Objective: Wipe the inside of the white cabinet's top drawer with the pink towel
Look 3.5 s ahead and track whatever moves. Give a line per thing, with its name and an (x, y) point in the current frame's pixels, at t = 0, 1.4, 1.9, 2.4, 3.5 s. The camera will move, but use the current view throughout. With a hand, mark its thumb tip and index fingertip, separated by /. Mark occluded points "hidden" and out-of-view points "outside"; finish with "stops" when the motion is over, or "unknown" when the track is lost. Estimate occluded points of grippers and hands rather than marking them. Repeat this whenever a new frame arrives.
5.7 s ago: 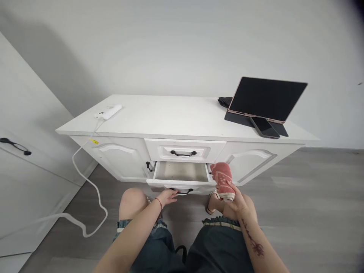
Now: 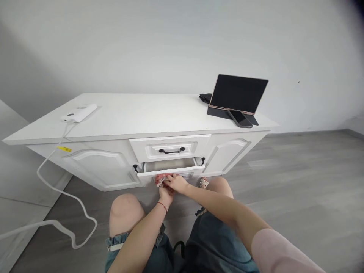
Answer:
pink towel: (163, 180) (159, 180) (164, 175) (207, 165) (195, 180)
white drawer with black handle: (172, 175) (172, 175) (172, 175) (170, 174) (171, 165)
left hand: (167, 178)/(171, 179) (164, 180)/(163, 178) unknown

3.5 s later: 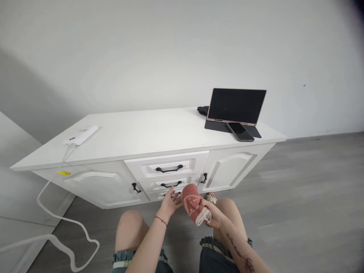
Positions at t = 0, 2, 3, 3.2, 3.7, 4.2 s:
pink towel: (195, 203) hidden (225, 200) (228, 194) (163, 186) (145, 202)
white drawer with black handle: (169, 166) (169, 166) (171, 193) (173, 206) (174, 220) (174, 220)
left hand: (173, 187)/(174, 192) (164, 172)/(163, 172) (166, 197)/(164, 199) (167, 210)/(164, 212) (168, 226)/(164, 230) (168, 227)/(162, 233)

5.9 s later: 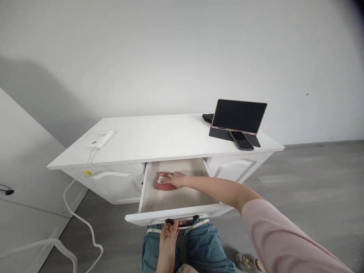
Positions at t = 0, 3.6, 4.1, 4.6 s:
pink towel: (165, 182) (176, 173) (161, 172) (169, 180)
white drawer with black handle: (181, 217) hidden (181, 214) (180, 207)
right hand: (176, 187)/(162, 183) (187, 178)/(176, 170) (168, 176)/(159, 171) (181, 186)/(166, 180)

